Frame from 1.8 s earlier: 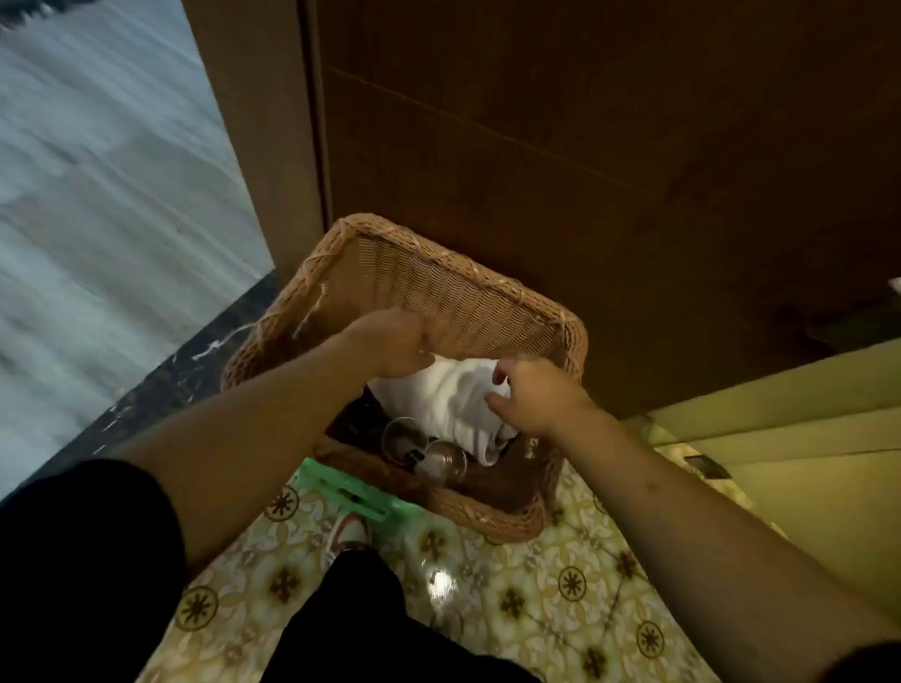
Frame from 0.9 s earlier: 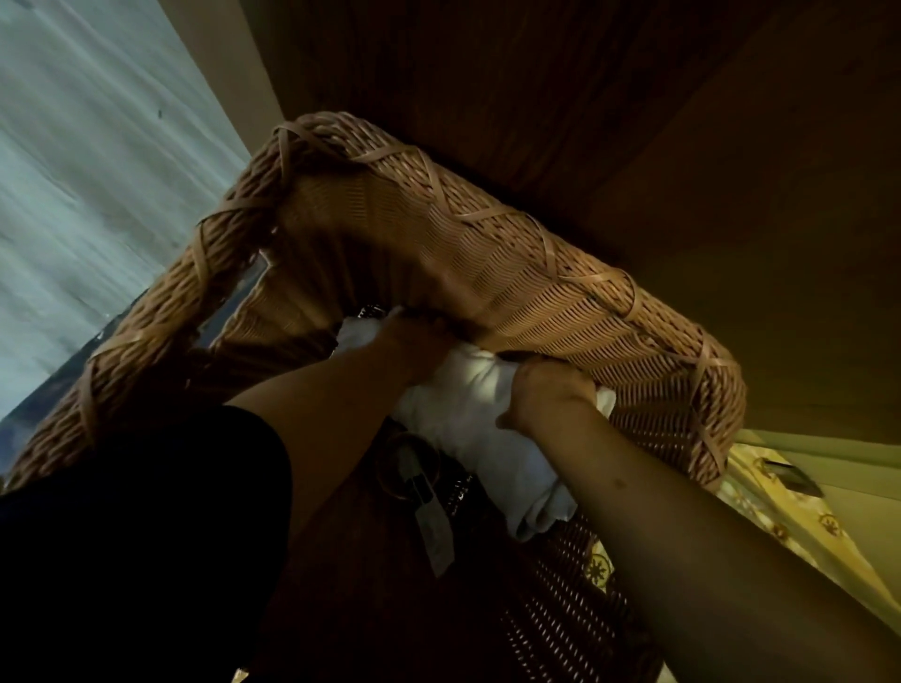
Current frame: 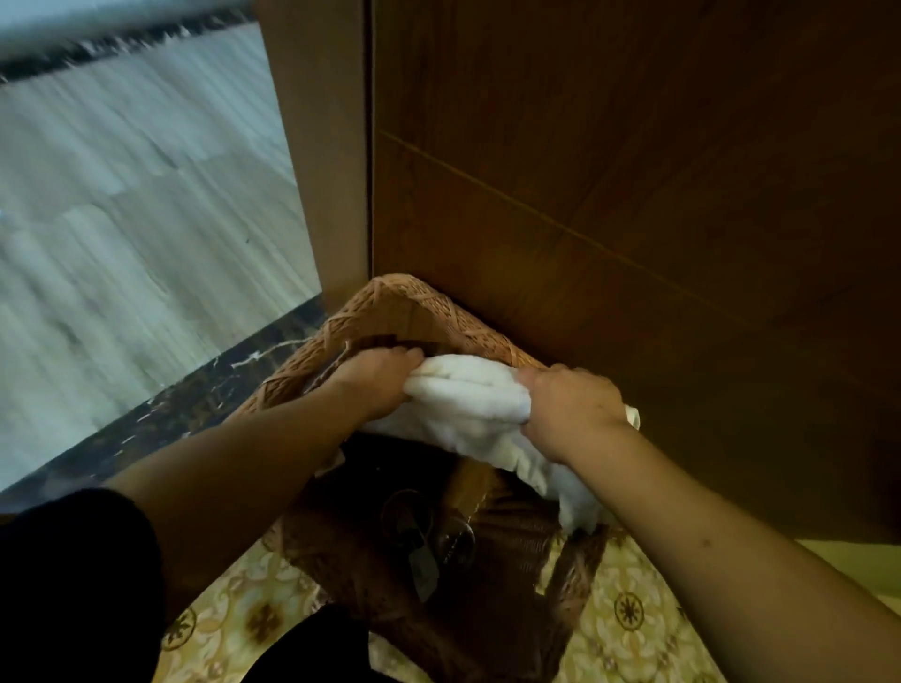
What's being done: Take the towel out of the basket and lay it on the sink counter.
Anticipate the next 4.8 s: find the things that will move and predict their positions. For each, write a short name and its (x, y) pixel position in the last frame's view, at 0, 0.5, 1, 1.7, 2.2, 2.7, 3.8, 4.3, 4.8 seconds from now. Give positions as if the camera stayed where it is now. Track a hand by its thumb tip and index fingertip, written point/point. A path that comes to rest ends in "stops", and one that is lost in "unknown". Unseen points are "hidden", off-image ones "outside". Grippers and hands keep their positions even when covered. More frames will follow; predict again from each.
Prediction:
white folded towel: (472, 411) (556, 524) hidden hidden hidden hidden hidden hidden hidden
left hand: (416, 385)/(417, 359) (388, 451)/(367, 407) unknown
right hand: (526, 415)/(519, 370) (609, 428)/(590, 372) unknown

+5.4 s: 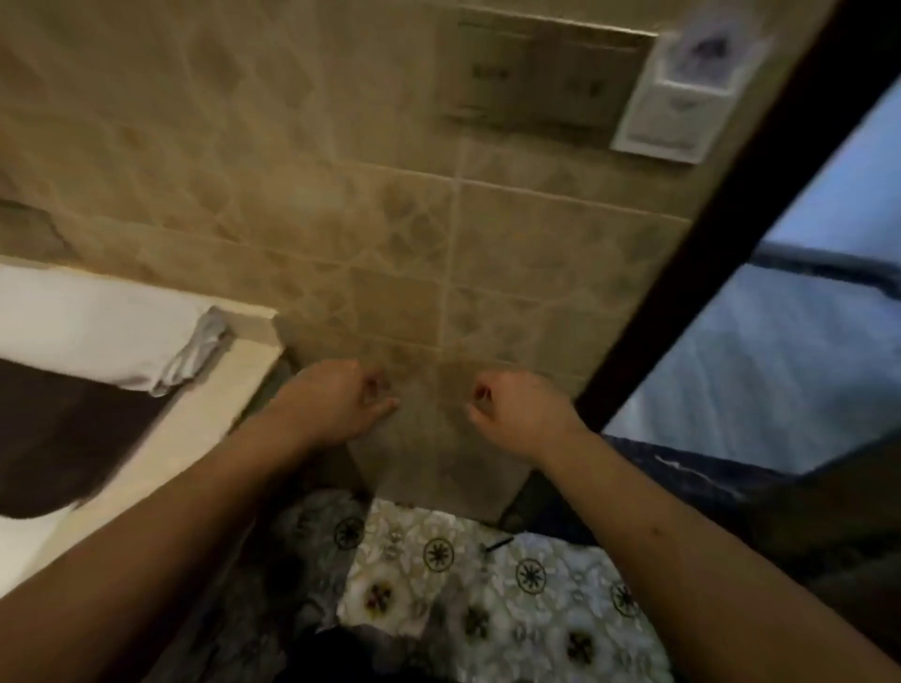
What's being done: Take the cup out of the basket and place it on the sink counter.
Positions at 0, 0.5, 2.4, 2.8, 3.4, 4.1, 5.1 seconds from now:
clear plastic cup with wrapped toothbrush: hidden hidden hidden outside outside outside (207, 643)
empty clear plastic cup: hidden hidden hidden hidden outside outside (324, 523)
left hand: (399, 400)/(385, 391) outside/(899, 587) unknown
right hand: (467, 402)/(479, 404) outside unknown

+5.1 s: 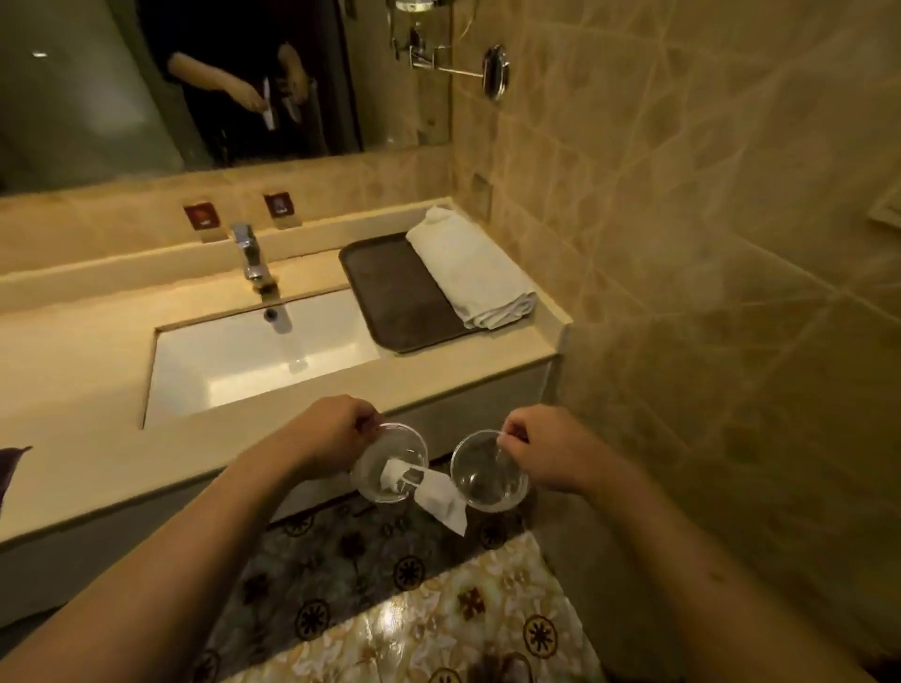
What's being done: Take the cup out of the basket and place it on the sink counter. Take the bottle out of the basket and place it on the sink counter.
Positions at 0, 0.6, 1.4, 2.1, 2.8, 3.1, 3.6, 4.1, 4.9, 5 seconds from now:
clear plastic cup with wrapped toothbrush: (390, 465) (360, 307) (370, 242) stops
empty clear plastic cup: (489, 472) (440, 306) (381, 265) stops
left hand: (377, 435)/(379, 436) (338, 286)/(342, 283) (353, 236)/(355, 233) (352, 231)/(357, 228) (347, 229)/(345, 233) (375, 232)/(371, 233) (554, 350)/(554, 346) outside unknown
right hand: (496, 435)/(499, 447) (443, 281)/(443, 289) (388, 247)/(390, 254) (387, 243)/(385, 248) (390, 238)/(395, 244) (413, 242)/(418, 245) (596, 374)/(608, 390) unknown

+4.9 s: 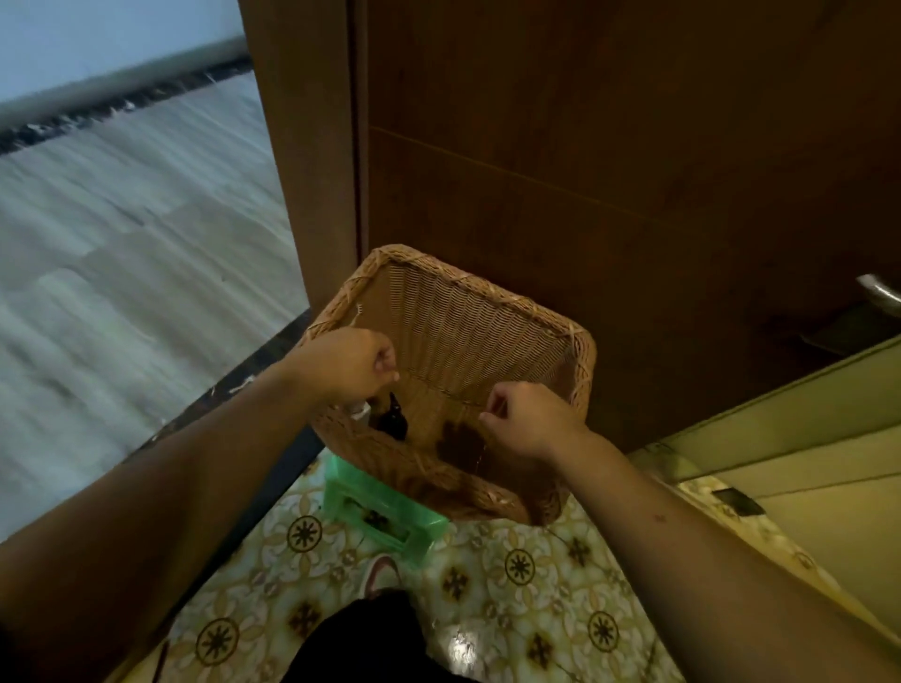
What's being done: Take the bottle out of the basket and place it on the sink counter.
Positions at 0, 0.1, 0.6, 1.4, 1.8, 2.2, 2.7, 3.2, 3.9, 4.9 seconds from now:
white pump bottle: (360, 413) (360, 413) (362, 414) (388, 374) (374, 317) (162, 478) hidden hidden hidden hidden
dark pump bottle with white label: (393, 420) (393, 420) (393, 420) (434, 365) (435, 298) (300, 373) outside hidden hidden hidden
left hand: (395, 374)/(384, 375) (389, 365)/(378, 373) (364, 403)/(362, 395) (387, 347)/(383, 341) (365, 273)/(346, 263) (70, 455)/(12, 425) unknown
right hand: (480, 412)/(489, 417) (473, 403)/(481, 410) (402, 401)/(408, 397) (423, 356)/(421, 349) (410, 275)/(411, 267) (222, 357)/(208, 340) unknown

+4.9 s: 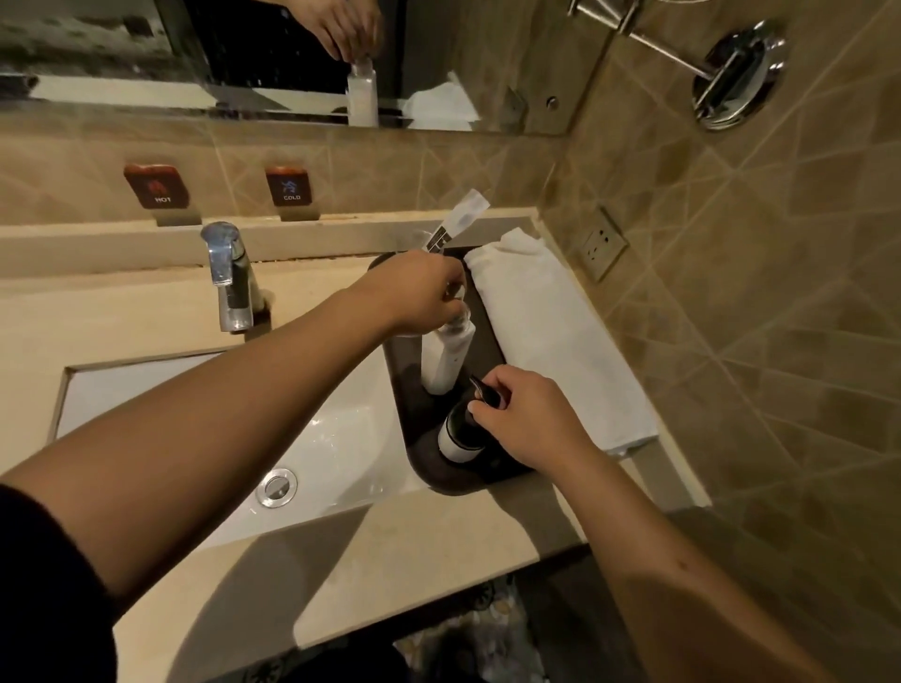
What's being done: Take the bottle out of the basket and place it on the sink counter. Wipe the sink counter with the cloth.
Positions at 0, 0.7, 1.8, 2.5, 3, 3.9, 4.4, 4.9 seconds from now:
left hand: (464, 306)/(454, 295) (469, 312)/(451, 284) outside outside outside outside unknown
right hand: (470, 403)/(478, 399) (472, 405)/(476, 373) (236, 672)/(245, 624) outside outside outside outside outside

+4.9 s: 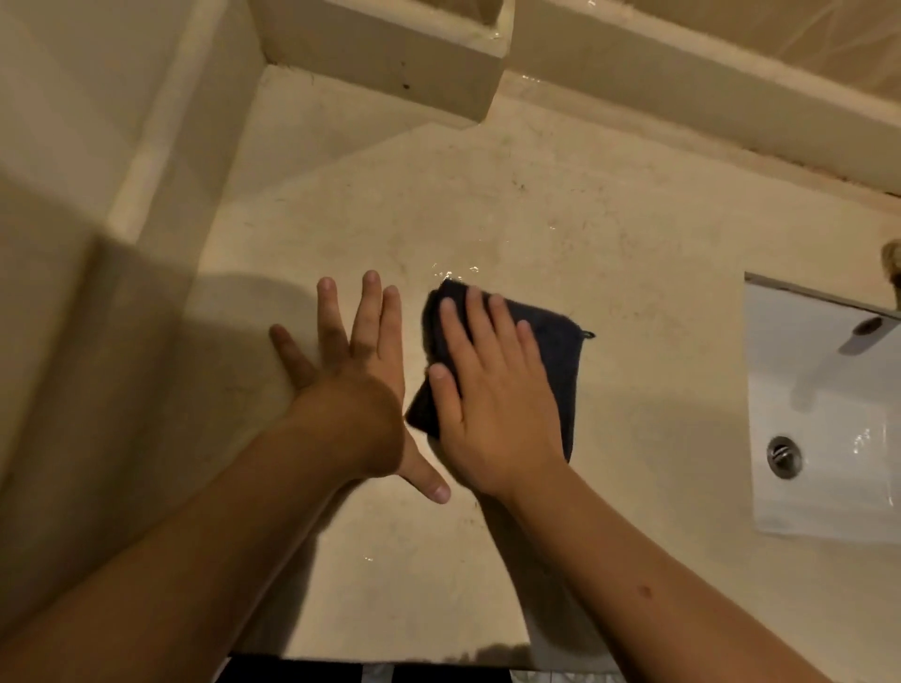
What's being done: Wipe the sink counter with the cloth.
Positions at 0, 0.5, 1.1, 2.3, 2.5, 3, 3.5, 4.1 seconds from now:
dark navy cloth: (500, 369) (652, 419) (486, 294) (440, 298) (476, 307) (637, 326) (487, 408) (429, 296)
right hand: (442, 361)/(453, 301) (607, 402)/(622, 350) (422, 278)/(433, 222) (420, 295)/(435, 254) (465, 304)/(478, 268) (660, 279)/(657, 247) (439, 393)/(439, 363) (422, 259)/(419, 238)

